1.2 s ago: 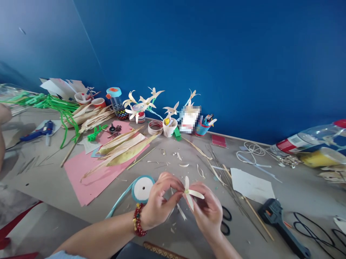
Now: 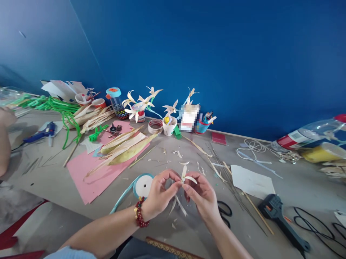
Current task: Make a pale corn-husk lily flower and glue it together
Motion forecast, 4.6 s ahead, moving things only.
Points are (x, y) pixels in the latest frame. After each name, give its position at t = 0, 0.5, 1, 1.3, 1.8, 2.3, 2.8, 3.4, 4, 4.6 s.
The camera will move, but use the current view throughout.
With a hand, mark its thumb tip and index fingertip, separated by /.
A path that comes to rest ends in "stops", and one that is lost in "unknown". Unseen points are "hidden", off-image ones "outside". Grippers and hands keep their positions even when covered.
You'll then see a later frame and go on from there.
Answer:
pale corn-husk lily flower: (185, 178) (187, 180) (185, 180) (182, 176) (181, 176) (184, 179) (187, 183) (189, 186) (172, 162) (177, 166)
left hand: (180, 180)/(179, 185) (182, 183)/(180, 186) (181, 182)/(179, 186) (179, 180)/(177, 184) (181, 182)/(178, 184) (177, 183)/(177, 186) (185, 187)/(182, 191) (189, 193)/(186, 194) (173, 170)/(171, 173) (176, 173)/(173, 176)
right hand: (185, 184)/(186, 179) (185, 183)/(187, 180) (186, 186)/(186, 179) (182, 187)/(183, 184) (182, 186)/(180, 189) (186, 185)/(186, 184) (187, 187)/(189, 191) (191, 192)/(190, 194) (217, 177)/(212, 174) (221, 195)/(224, 204)

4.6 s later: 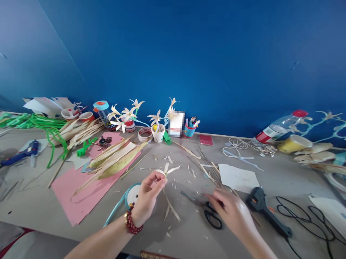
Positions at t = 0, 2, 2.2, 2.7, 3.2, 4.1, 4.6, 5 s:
dark hot glue gun: (263, 206) hidden (187, 206) (187, 203) stops

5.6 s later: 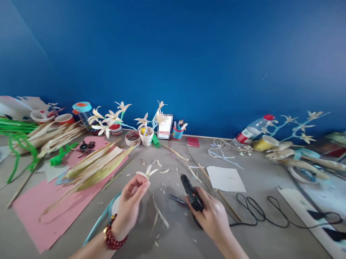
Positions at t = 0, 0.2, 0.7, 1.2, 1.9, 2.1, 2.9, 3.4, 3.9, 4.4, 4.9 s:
pale corn-husk lily flower: (148, 173) (143, 170) (146, 171) (151, 174) (154, 176) (155, 179) (160, 182) (162, 185) stops
dark hot glue gun: (191, 193) (218, 196) (242, 200) (238, 202) stops
small corn-husk petal: (159, 163) (159, 163) (159, 163) (159, 164) (162, 182) (157, 186) (166, 183) (167, 186) (168, 187) (165, 197) (165, 199)
left hand: (148, 183)/(145, 186) (143, 179)/(141, 182) (145, 180)/(144, 182) (150, 183)/(148, 188) (152, 186)/(151, 190) (153, 188)/(152, 191) (159, 190)/(157, 193) (161, 194)/(158, 198) stops
right hand: (193, 198)/(194, 194) (222, 204)/(221, 198) (245, 202)/(245, 195) (163, 169)/(159, 162) (166, 189)/(167, 178) (161, 193)/(165, 188) (162, 194)/(166, 196) (166, 196)/(166, 191) (172, 191)/(173, 193) (174, 199)/(172, 203) (173, 201)/(169, 205)

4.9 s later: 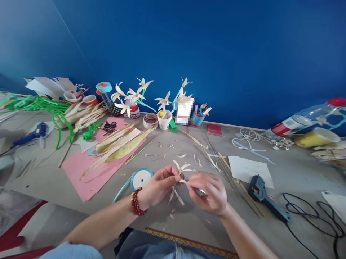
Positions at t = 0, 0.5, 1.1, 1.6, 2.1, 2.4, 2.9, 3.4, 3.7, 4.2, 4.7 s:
pale corn-husk lily flower: (181, 168) (182, 170) (182, 171) (182, 171) (182, 171) (183, 170) (184, 182) (184, 183) (182, 177) (183, 175) (185, 183)
small corn-husk petal: (184, 181) (184, 181) (187, 174) (188, 173) (186, 174) (186, 176) hidden hidden hidden hidden hidden
left hand: (181, 177)/(178, 179) (180, 177)/(177, 180) (181, 178)/(177, 179) (181, 177)/(178, 179) (181, 177)/(178, 180) (181, 177)/(177, 179) (179, 181)/(179, 183) (179, 184)/(180, 185) (179, 180)/(177, 183) (181, 180)/(177, 183) (179, 185)/(178, 186)
right hand: (191, 184)/(188, 187) (190, 182)/(188, 186) (189, 178)/(188, 181) (189, 178)/(188, 178) (188, 177)/(187, 178) (187, 178)/(190, 178) (188, 184)/(188, 188) (185, 186)/(186, 188) (183, 184)/(184, 184) (184, 179)/(186, 184) (184, 185)/(184, 186)

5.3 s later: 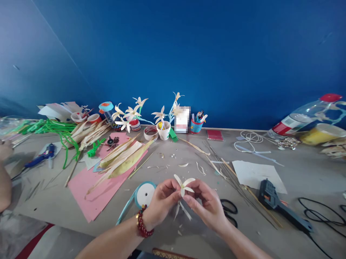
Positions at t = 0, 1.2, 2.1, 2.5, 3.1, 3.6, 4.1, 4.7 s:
pale corn-husk lily flower: (183, 186) (180, 178) (176, 175) (174, 171) (172, 170) (178, 175) (182, 180) (184, 182)
small corn-husk petal: (184, 165) (184, 165) (184, 165) (184, 165) (187, 176) (191, 190) stops
left hand: (182, 192)/(178, 194) (180, 186)/(177, 188) (176, 182)/(174, 185) (173, 179)/(171, 182) (172, 179)/(170, 182) (177, 183)/(175, 186) (181, 188)/(178, 190) (182, 188)/(180, 191)
right hand: (185, 194)/(186, 193) (183, 193)/(182, 190) (183, 192)/(182, 198) (194, 176)/(191, 175) (192, 168)/(187, 169) (195, 184)/(196, 174) (196, 188)/(198, 189) (197, 192)/(197, 191)

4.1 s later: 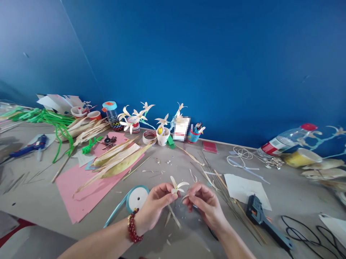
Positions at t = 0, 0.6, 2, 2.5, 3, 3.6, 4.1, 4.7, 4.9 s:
dark hot glue gun: (263, 218) (263, 218) (263, 214) (317, 220) (257, 220) (184, 221) stops
left hand: (176, 194)/(173, 196) (177, 195)/(175, 198) (169, 188)/(169, 190) stops
right hand: (191, 195)/(192, 197) (192, 199)/(191, 199) (267, 224)/(265, 213) (323, 223)/(298, 219) unknown

